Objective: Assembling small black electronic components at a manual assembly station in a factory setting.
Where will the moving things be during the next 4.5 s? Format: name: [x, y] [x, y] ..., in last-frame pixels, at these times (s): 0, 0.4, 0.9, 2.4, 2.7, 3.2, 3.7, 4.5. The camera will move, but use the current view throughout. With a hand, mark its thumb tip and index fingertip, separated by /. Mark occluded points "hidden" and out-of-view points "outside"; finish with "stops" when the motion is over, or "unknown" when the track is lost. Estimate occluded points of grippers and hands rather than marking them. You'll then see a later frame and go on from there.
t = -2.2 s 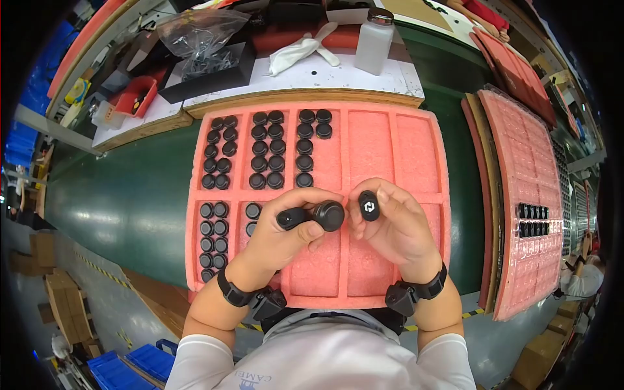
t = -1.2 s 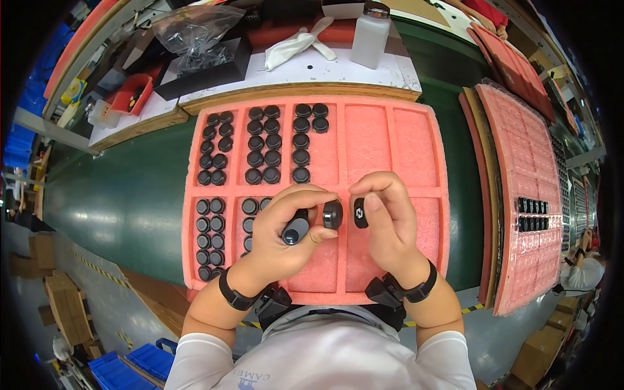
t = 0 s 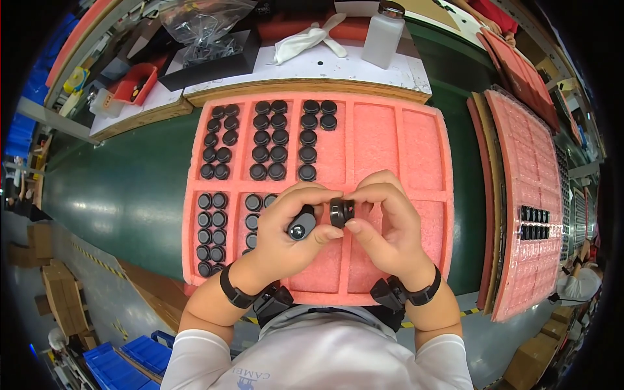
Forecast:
stack of black oval clips: [301, 225] [315, 201] [327, 207] [330, 188] [334, 191] [324, 212] [315, 218] [315, 227]
round black component: [338, 213] [357, 207] [519, 255] [552, 219] stops
round black component: [329, 122] [329, 122] [329, 122] [329, 122] [328, 122] [333, 179] [344, 211] [351, 223]
black oval clip with white logo: [350, 210] [376, 208] hidden hidden hidden hidden hidden hidden
black oval clip with white logo: hidden hidden hidden [346, 168] [337, 117] [346, 172] [382, 197] [359, 216]
left hand: [341, 234]/[335, 195] [327, 209]/[332, 183] [322, 199]/[340, 189] [333, 191]/[335, 174] [330, 186]/[340, 174] [328, 185]/[339, 182] [350, 230]/[350, 192] [348, 244]/[344, 209]
right hand: [350, 226]/[352, 194] [378, 225]/[386, 200] [525, 265]/[532, 257] [346, 173]/[342, 171] [333, 124]/[339, 115] [350, 179]/[346, 166] [390, 195]/[377, 183] [366, 217]/[363, 199]

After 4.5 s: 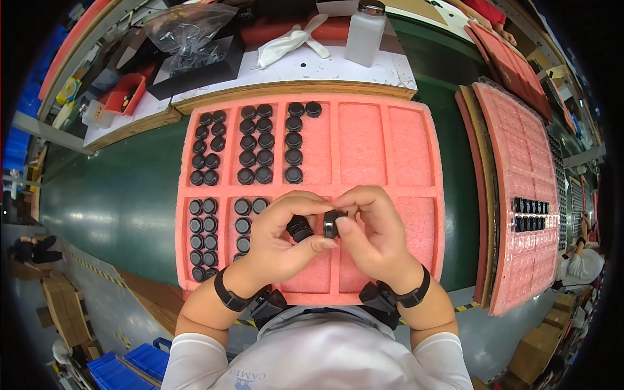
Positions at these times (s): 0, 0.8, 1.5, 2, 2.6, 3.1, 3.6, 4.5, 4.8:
stack of black oval clips: [299, 229] [297, 228] [315, 204] [317, 200] [316, 199] [324, 201] [315, 195] [294, 208] [295, 219]
round black component: [331, 224] [327, 222] [403, 245] [548, 231] [543, 221] [547, 224] stops
round black component: [313, 109] [313, 109] [313, 109] [313, 109] [313, 109] [313, 109] [313, 109] [322, 198] [323, 213]
black oval clip with white logo: [341, 216] [339, 220] [407, 244] hidden hidden hidden hidden hidden hidden
black oval clip with white logo: hidden hidden hidden hidden hidden hidden [324, 118] [334, 196] [358, 197]
left hand: [333, 245]/[327, 210] [333, 244]/[322, 206] [312, 207]/[324, 188] [316, 203]/[326, 185] [318, 207]/[327, 185] [329, 210]/[330, 179] [313, 190]/[319, 177] [313, 207]/[324, 190] [322, 232]/[321, 196]
right hand: [348, 217]/[345, 200] [337, 232]/[341, 206] [404, 251]/[415, 233] [549, 235]/[554, 232] [549, 219]/[553, 215] [391, 230]/[383, 205] [325, 125]/[329, 115] [336, 203]/[332, 188] [372, 186]/[349, 182]

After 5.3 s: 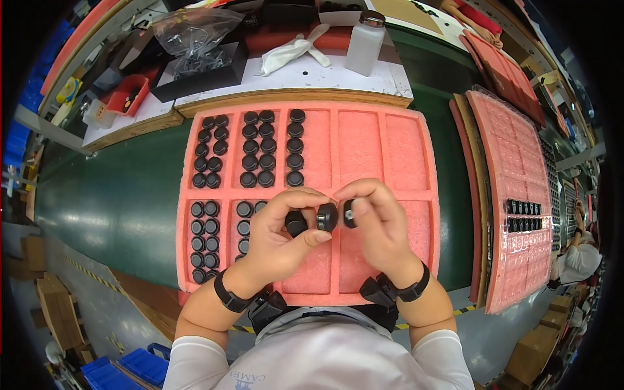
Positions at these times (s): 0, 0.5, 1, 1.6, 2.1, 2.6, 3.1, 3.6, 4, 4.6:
stack of black oval clips: [295, 223] [297, 227] [297, 226] [306, 213] [318, 206] [315, 201] [316, 199] [333, 206] [317, 193] [305, 181]
round black component: [327, 216] [329, 221] [328, 219] [334, 206] [481, 268] [545, 212] [538, 209] [543, 210] stops
black oval clip with white logo: hidden hidden hidden hidden hidden hidden hidden hidden [334, 181] [316, 171]
left hand: [332, 236]/[324, 203] [332, 241]/[324, 206] [333, 239]/[325, 204] [330, 223]/[326, 189] [315, 211]/[323, 188] [316, 202]/[320, 184] [318, 202]/[320, 186] [333, 215]/[335, 189] [323, 198]/[322, 178] [309, 184]/[306, 166]
right hand: [341, 212]/[336, 192] [354, 214]/[348, 194] [349, 223]/[346, 192] [346, 216]/[345, 194] [482, 277]/[490, 264] [546, 213]/[550, 214] [542, 207]/[546, 205] [430, 236]/[418, 222] [337, 185]/[331, 183] [319, 178]/[316, 175]

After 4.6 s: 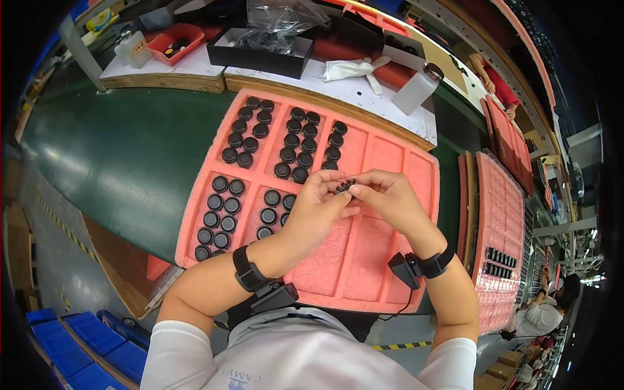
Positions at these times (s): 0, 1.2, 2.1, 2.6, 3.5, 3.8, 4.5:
stack of black oval clips: [342, 188] [339, 212] [341, 219] [340, 224] [342, 230] [341, 227] [340, 205]
round black component: hidden [370, 210] [380, 218] [386, 222] [400, 226] [405, 221] [471, 273]
black oval clip with white logo: [352, 182] [382, 210] [371, 222] [385, 226] [381, 230] [375, 227] [417, 254]
left hand: [346, 192]/[345, 175] [363, 218]/[369, 198] [364, 235]/[363, 204] [365, 239]/[366, 210] [365, 244]/[368, 215] [365, 241]/[365, 210] [347, 214]/[350, 196]
right hand: [355, 189]/[350, 186] [381, 217]/[382, 201] [381, 227]/[386, 208] [380, 223]/[382, 208] [381, 235]/[387, 213] [368, 239]/[385, 210] [412, 265]/[427, 249]

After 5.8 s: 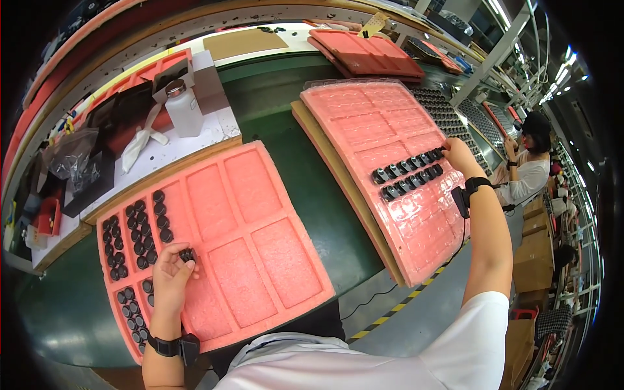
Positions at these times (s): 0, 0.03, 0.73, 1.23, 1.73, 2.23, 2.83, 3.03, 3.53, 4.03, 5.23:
stack of black oval clips: [186, 255] [189, 256] [201, 257] [210, 270] [190, 271] [168, 272] [170, 278] [170, 281] [171, 283] [173, 283] [183, 264]
round black component: [166, 235] [166, 235] [166, 235] [166, 235] [168, 228] [178, 257] [184, 266] [187, 269] [188, 271] [187, 272] [241, 288]
black oval clip with white logo: hidden hidden hidden [195, 223] [190, 234] [185, 247] [187, 262] [192, 263] [195, 264] [193, 266] [248, 286]
left hand: [189, 261]/[184, 243] [191, 262]/[186, 245] [202, 266]/[196, 247] [207, 269]/[209, 259] [205, 269]/[211, 268] [176, 264]/[174, 242] [191, 280]/[177, 256] [192, 281]/[176, 258] [193, 283]/[175, 260] [194, 285]/[175, 262] [188, 273]/[187, 252]
right hand: [444, 153]/[445, 148] [445, 153]/[446, 147] [256, 282]/[245, 267] [193, 230]/[195, 225] [172, 230]/[167, 222] [188, 252]/[178, 241] [193, 261]/[184, 246] [190, 261]/[184, 246] [193, 255]/[187, 242] [190, 261]/[186, 247] [257, 293]/[250, 271]

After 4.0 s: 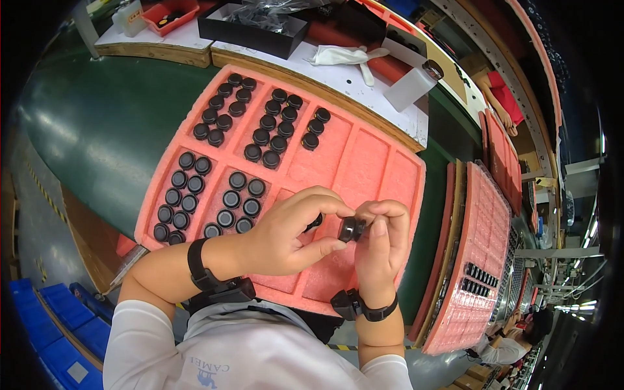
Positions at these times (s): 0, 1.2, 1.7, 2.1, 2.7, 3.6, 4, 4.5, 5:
stack of black oval clips: [314, 222] [306, 199] [314, 210] [308, 209] [314, 208] [332, 198] [329, 217] [323, 210] [315, 201]
round black component: [348, 229] [387, 285] [494, 307] [497, 285] [496, 284] hidden hidden hidden hidden
black oval clip with white logo: [360, 230] [390, 286] hidden hidden hidden hidden hidden hidden hidden
left hand: [340, 245]/[348, 211] [301, 210]/[320, 193] [315, 211]/[321, 203] [313, 204]/[313, 203] [316, 205]/[320, 202] [332, 206]/[334, 192] [335, 208]/[338, 211] [325, 212]/[334, 213] [326, 223]/[336, 224]
right hand: [362, 224]/[369, 209] [387, 295]/[406, 277] [492, 312]/[497, 311] [497, 286]/[501, 288] [500, 278]/[503, 278] [335, 198]/[337, 192] [315, 144]/[323, 139] [324, 148]/[328, 142] [321, 146]/[322, 135]

